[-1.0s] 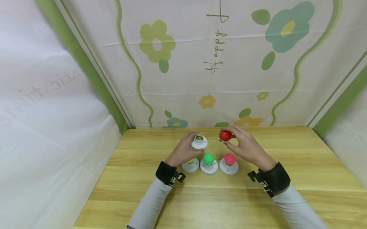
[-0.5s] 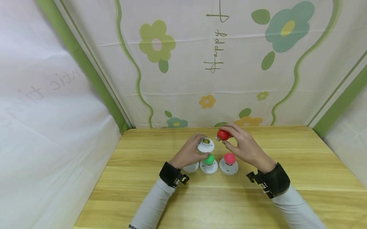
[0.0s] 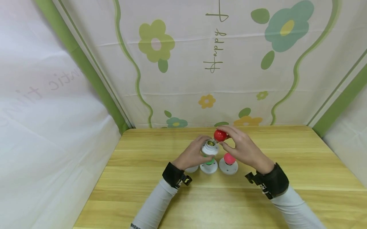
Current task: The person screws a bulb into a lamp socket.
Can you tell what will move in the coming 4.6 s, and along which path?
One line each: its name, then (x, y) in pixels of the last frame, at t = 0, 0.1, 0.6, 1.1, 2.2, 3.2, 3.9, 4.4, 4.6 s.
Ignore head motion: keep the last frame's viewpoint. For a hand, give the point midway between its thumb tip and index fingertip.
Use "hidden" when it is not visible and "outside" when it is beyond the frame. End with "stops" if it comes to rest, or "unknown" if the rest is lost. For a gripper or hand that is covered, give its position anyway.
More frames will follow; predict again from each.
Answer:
left hand: (214, 149) (215, 150) (219, 150) (220, 150) (221, 150) (221, 150) stops

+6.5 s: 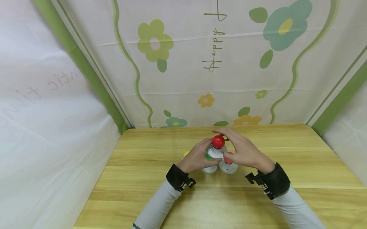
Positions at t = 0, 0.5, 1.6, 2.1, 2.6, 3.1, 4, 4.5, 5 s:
white round lamp socket: (216, 153) (215, 152) (215, 152) (215, 153) (216, 153) (215, 153) (214, 150) (214, 147) (218, 143)
left hand: (221, 152) (221, 152) (222, 152) (222, 152) (221, 152) (222, 153) (222, 150) (220, 147) (214, 145)

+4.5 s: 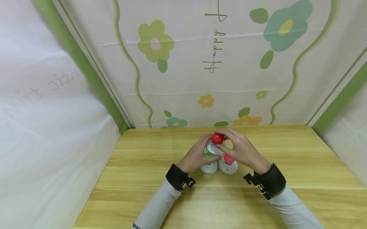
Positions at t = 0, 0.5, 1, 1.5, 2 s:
left hand: (221, 147) (214, 146) stops

